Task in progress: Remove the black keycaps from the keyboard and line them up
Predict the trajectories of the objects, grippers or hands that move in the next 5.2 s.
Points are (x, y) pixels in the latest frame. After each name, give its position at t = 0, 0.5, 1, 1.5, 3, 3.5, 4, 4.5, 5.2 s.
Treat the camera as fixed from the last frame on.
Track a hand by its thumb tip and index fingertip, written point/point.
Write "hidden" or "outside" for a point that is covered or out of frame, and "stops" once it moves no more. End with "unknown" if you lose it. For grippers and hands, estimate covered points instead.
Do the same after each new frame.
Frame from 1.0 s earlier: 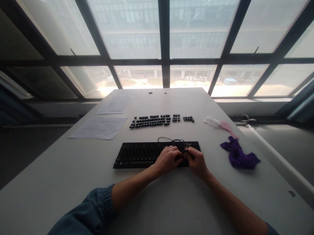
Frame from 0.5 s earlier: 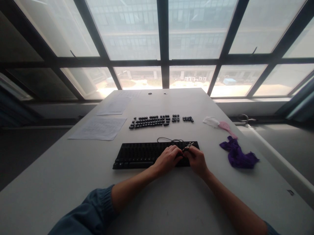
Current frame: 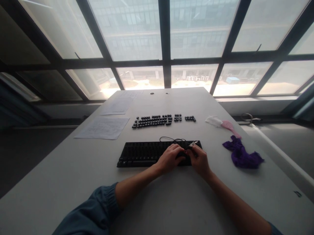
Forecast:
keycap puller with black handle: (191, 146) (193, 146) (198, 143) (198, 143) (208, 141) (203, 143) stops
left hand: (185, 158)/(186, 154) (186, 158)/(187, 153) (181, 150)/(183, 146) (184, 152)/(183, 148) (185, 158)/(185, 157) (185, 157)/(185, 157) (185, 159)/(186, 155) (185, 157)/(186, 156) (186, 158)/(187, 159)
right hand: (190, 150)/(190, 154) (191, 148)/(191, 152) (195, 144)/(194, 148) (197, 143)/(195, 147) (207, 140)/(204, 143) (201, 145)/(200, 148) stops

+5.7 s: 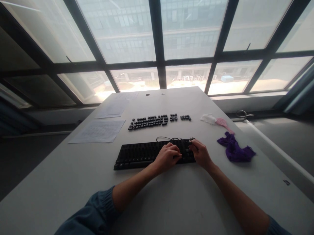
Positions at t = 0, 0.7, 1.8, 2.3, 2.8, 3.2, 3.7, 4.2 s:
keycap puller with black handle: (191, 143) (188, 144) (193, 143) (193, 143) (199, 140) (200, 138) (200, 138) (193, 141)
small black keycap: hidden hidden hidden (188, 144) (184, 136) (183, 121) stops
left hand: (182, 157)/(181, 159) (180, 155)/(182, 154) (189, 151)/(189, 145) (189, 151)/(189, 144) (186, 138)/(186, 136) (184, 121)/(184, 121) (183, 121)/(183, 119) (182, 134)/(185, 134)
right hand: (191, 144)/(190, 148) (188, 146)/(188, 150) (192, 145)/(190, 146) (193, 145)/(191, 147) (197, 141)/(195, 144) (198, 139)/(196, 143) (198, 139)/(196, 142) (193, 143)/(191, 145)

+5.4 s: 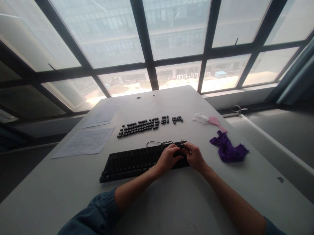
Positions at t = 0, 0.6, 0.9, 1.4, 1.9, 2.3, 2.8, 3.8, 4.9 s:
keycap puller with black handle: (183, 146) (186, 147) (185, 146) (190, 142) stops
small black keycap: hidden hidden hidden (182, 147) (180, 141) (182, 145) (175, 119) (175, 118) (177, 122)
left hand: (183, 157)/(182, 154) (182, 156)/(183, 154) (182, 154)/(183, 152) (182, 150)/(183, 149) (181, 138)/(181, 141) (180, 151)/(184, 147) (177, 121)/(176, 120) (175, 119)/(174, 118) (176, 140)/(175, 140)
right hand: (184, 149)/(181, 151) (185, 149)/(183, 151) (185, 148)/(183, 151) (189, 143)/(188, 147) (191, 140)/(190, 145) (192, 139)/(191, 144) (192, 139)/(191, 144) (191, 140)/(190, 144) (192, 142)/(191, 145)

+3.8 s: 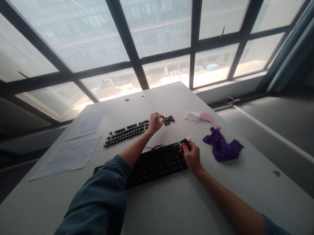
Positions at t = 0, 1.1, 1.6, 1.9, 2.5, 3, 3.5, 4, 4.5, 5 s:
keycap puller with black handle: (184, 142) (183, 144) (183, 145) (178, 149) (180, 150) (181, 149) (182, 148) (183, 146) (186, 143) (187, 142)
small black keycap: hidden hidden hidden hidden hidden (178, 155) (178, 153) (178, 152) (169, 133) (171, 124)
left hand: (166, 120)/(165, 119) (166, 145)/(165, 145) (171, 161)/(172, 162) (171, 162)/(172, 162) (178, 160)/(177, 158) (177, 157)/(177, 156) (178, 158)/(178, 156) (179, 159)/(179, 153) (171, 134)/(171, 133) (173, 125)/(172, 125)
right hand: (182, 143)/(182, 148) (183, 146)/(182, 148) (183, 148)/(183, 151) (179, 152)/(179, 157) (180, 153)/(178, 155) (180, 150)/(180, 152) (181, 150)/(181, 153) (181, 149)/(181, 152) (185, 143)/(184, 147) (185, 142)/(184, 146)

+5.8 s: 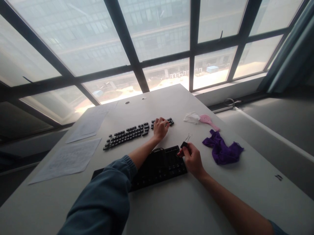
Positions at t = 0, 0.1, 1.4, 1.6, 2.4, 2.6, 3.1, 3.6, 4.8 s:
keycap puller with black handle: (184, 145) (185, 145) (184, 145) (184, 146) (183, 146) (183, 146) (184, 146) (183, 150) (112, 171)
left hand: (169, 124)/(169, 124) (168, 124)/(168, 125) (171, 125)/(170, 123) (171, 125)/(170, 124) (168, 126)/(167, 125) (168, 126)/(166, 124) (146, 129)/(146, 128) (82, 182)/(86, 177) (94, 205)/(98, 201)
right hand: (183, 146)/(182, 150) (183, 147)/(182, 150) (182, 147)/(181, 150) (182, 147)/(182, 150) (182, 147)/(181, 151) (182, 147)/(182, 151) (183, 147)/(182, 150) (181, 152)/(181, 153) (109, 175)/(111, 177)

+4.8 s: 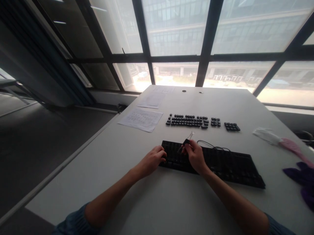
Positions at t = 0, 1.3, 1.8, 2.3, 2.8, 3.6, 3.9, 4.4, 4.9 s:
wide black keycap: (164, 157) (167, 126) stops
small black keycap: hidden hidden hidden hidden (160, 163) (161, 162) (162, 130) (164, 129) (165, 130)
left hand: (164, 159)/(167, 159) (167, 126)/(168, 126) (167, 126)/(167, 126) (167, 125)/(166, 122) (162, 153)/(163, 150) (163, 162)/(163, 159) (164, 132)/(163, 129) (166, 130)/(165, 128) (164, 128)/(163, 127)

